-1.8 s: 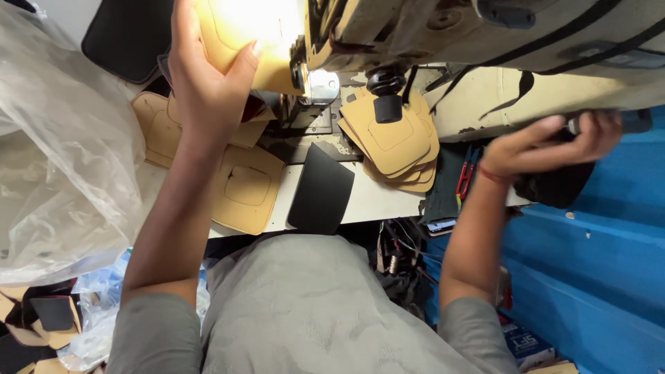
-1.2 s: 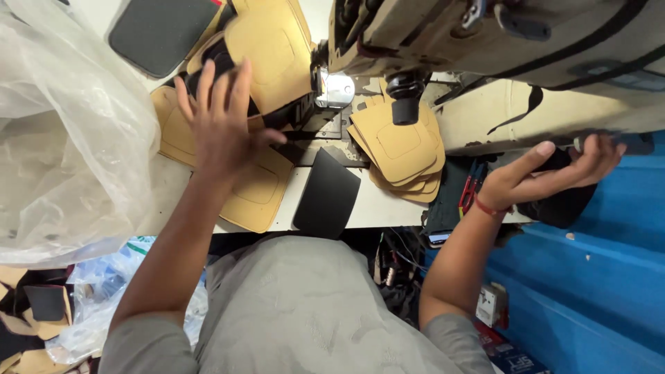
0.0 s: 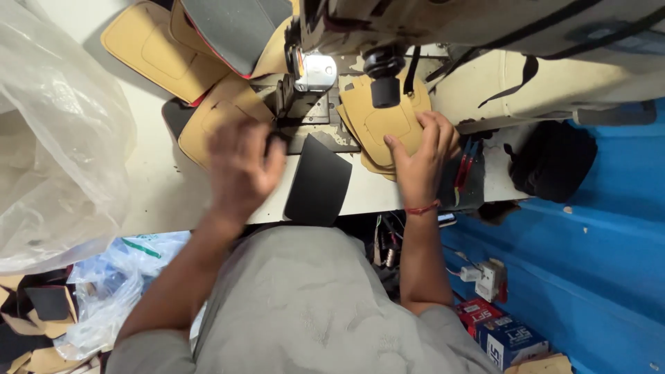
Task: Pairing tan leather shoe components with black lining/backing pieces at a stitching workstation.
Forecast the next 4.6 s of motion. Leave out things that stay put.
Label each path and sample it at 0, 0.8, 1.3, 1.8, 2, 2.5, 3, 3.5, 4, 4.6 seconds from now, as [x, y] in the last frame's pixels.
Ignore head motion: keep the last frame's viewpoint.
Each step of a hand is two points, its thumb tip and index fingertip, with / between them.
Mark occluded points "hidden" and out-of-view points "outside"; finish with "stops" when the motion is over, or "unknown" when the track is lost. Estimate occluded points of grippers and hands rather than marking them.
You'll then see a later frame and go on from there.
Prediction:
tan leather shoe piece: [384, 123] [371, 156] [268, 190] [271, 159] [269, 157] [265, 149] [261, 117] [263, 107] [264, 106] [258, 101]
black lining piece: [318, 183] [283, 150] [283, 131] hidden hidden hidden hidden hidden hidden hidden
sewing machine handwheel: [613, 114] [613, 114] [613, 114] [613, 114] [613, 114] [613, 114] [613, 114] [586, 120] [617, 113] [617, 113]
left hand: [279, 144]/[264, 122] [282, 155]/[279, 133] [268, 154]/[275, 141] [239, 149]/[264, 131] [261, 153]/[266, 134] [260, 147]/[264, 130] [256, 115]/[258, 92] [256, 101]/[260, 75] [258, 117]/[259, 86] [258, 142]/[264, 111]
right hand: [386, 141]/[415, 115] [402, 146]/[392, 138] [314, 191]/[310, 176] [316, 166]/[320, 161] [313, 168]/[318, 162] [320, 162]/[320, 149] [340, 140]/[345, 126] [534, 126]/[575, 115] [322, 163]/[312, 156] [308, 166]/[293, 168]

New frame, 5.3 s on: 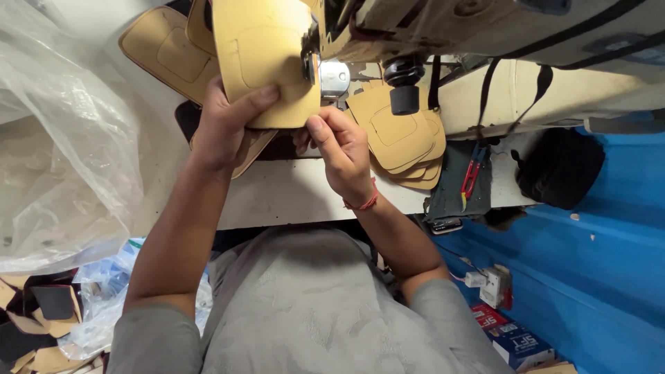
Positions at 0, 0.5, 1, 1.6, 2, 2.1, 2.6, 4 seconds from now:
tan leather shoe piece: [267, 60] [251, 45] [255, 85] [256, 97] [258, 87] [257, 79] [257, 94] [278, 119]
left hand: [269, 92]/[280, 76] [268, 72]/[257, 67] [258, 106]/[275, 97] [269, 115]/[274, 107] [271, 99]/[269, 86] [272, 89]/[273, 80] [281, 101]/[299, 107] [276, 151]/[254, 122]
right hand: [316, 123]/[302, 133] [311, 174]/[308, 175] [313, 176]/[312, 177] [309, 179]/[310, 179] [306, 181]/[309, 179] [307, 181]/[309, 179] [310, 184]/[314, 181] [321, 187]/[316, 186]

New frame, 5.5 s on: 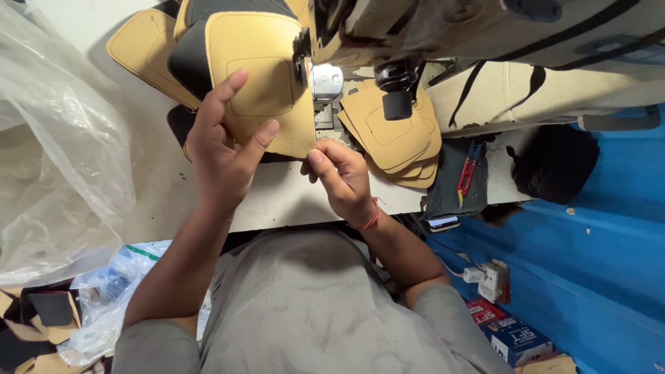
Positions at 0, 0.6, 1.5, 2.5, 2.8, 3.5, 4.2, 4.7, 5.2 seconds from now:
tan leather shoe piece: [261, 83] [254, 49] [259, 49] [226, 87] stops
large translucent plastic bag: [62, 151] [62, 151] [62, 151] [62, 151] [61, 207] [86, 195] [61, 186] [18, 181] [18, 182]
sewing machine handwheel: [617, 121] [617, 121] [608, 117] [521, 133] hidden hidden hidden hidden hidden
left hand: [275, 124]/[242, 75] [270, 75]/[235, 25] [259, 71]/[218, 35] [116, 171]/[19, 160] [218, 174]/[189, 141] [2, 159]/outside outside [2, 198]/outside outside
right hand: [315, 155]/[305, 165] [368, 128]/[368, 117] [560, 116]/[594, 105] [471, 137]/[497, 120] [219, 215]/[206, 210] [59, 115]/[38, 93] [73, 168]/[7, 142] [69, 179]/outside [78, 174]/outside

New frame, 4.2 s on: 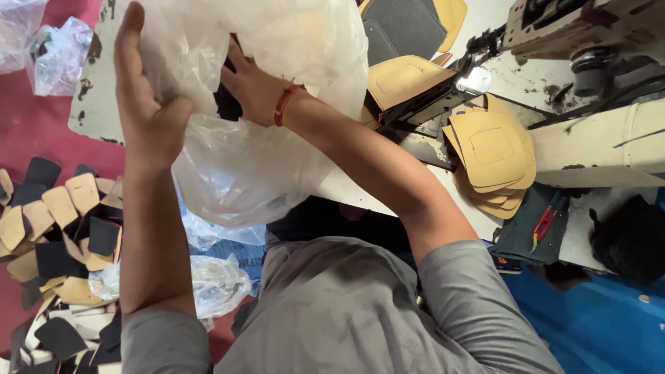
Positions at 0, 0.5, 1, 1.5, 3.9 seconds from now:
large translucent plastic bag: [265, 109] [284, 87] [275, 88] [310, 105] [286, 125]
stack of black lining pieces: [229, 93] hidden hidden hidden [361, 118]
left hand: [180, 102]/[144, 20] [222, 101]/[205, 14] [206, 107]/[179, 25] [231, 126]/[225, 48] [212, 46]/[183, 24]
right hand: [234, 107]/[205, 65] [234, 113]/[196, 64] [241, 112]/[205, 53] [247, 110]/[217, 47] [366, 148]/[364, 136]

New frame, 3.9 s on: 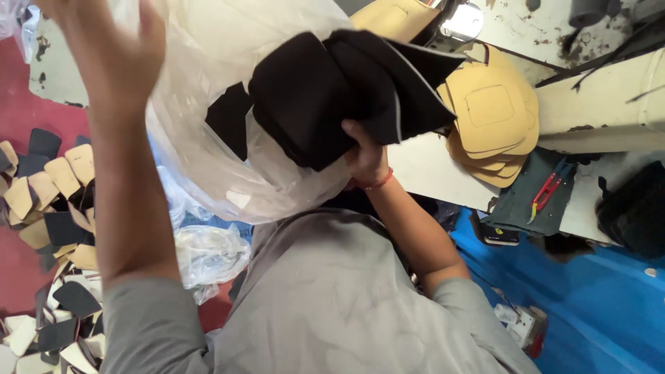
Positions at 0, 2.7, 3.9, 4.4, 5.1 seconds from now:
stack of black lining pieces: [338, 96] [413, 146] [422, 169] [421, 162] [395, 167]
left hand: [143, 17]/outside [167, 180]/[171, 139] [372, 190]/[358, 203] [406, 184]/[434, 139] [383, 177]/[384, 161]
right hand: [344, 128]/[340, 116] [413, 176]/[412, 146] [418, 184]/[419, 179] [431, 180]/[420, 140] [444, 153]/[448, 132]

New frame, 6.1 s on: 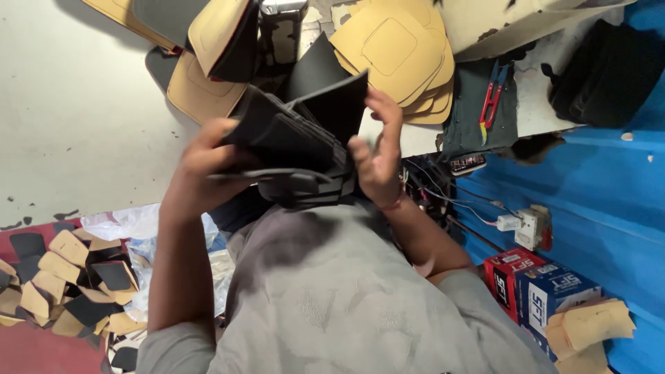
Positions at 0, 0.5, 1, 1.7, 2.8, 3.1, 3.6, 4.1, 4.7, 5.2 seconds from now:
stack of black lining pieces: [299, 143] [307, 147] [274, 135] [275, 152] [296, 185] [303, 185] [441, 121] [411, 157] [383, 165] [374, 164]
small stack of black lining pieces: [317, 68] [317, 68] [317, 68] [317, 68] [317, 68] [317, 68] [308, 111] [305, 129] [322, 101] [247, 96]
left hand: [260, 175]/[250, 155] [294, 157]/[284, 121] [259, 146]/[235, 108] [231, 180]/[248, 149] [287, 208]/[244, 149] [277, 224]/[233, 133] [321, 187]/[314, 164] [287, 134]/[288, 119] [311, 102]/[297, 77] [240, 120]/[205, 98]
right hand: [347, 146]/[366, 102] [347, 119]/[350, 95] [342, 169]/[345, 145] [344, 169]/[327, 147] [378, 229]/[338, 154] [318, 214]/[319, 162] [465, 139]/[442, 118] [435, 163]/[400, 153] [404, 175]/[383, 166] [389, 169]/[366, 163]

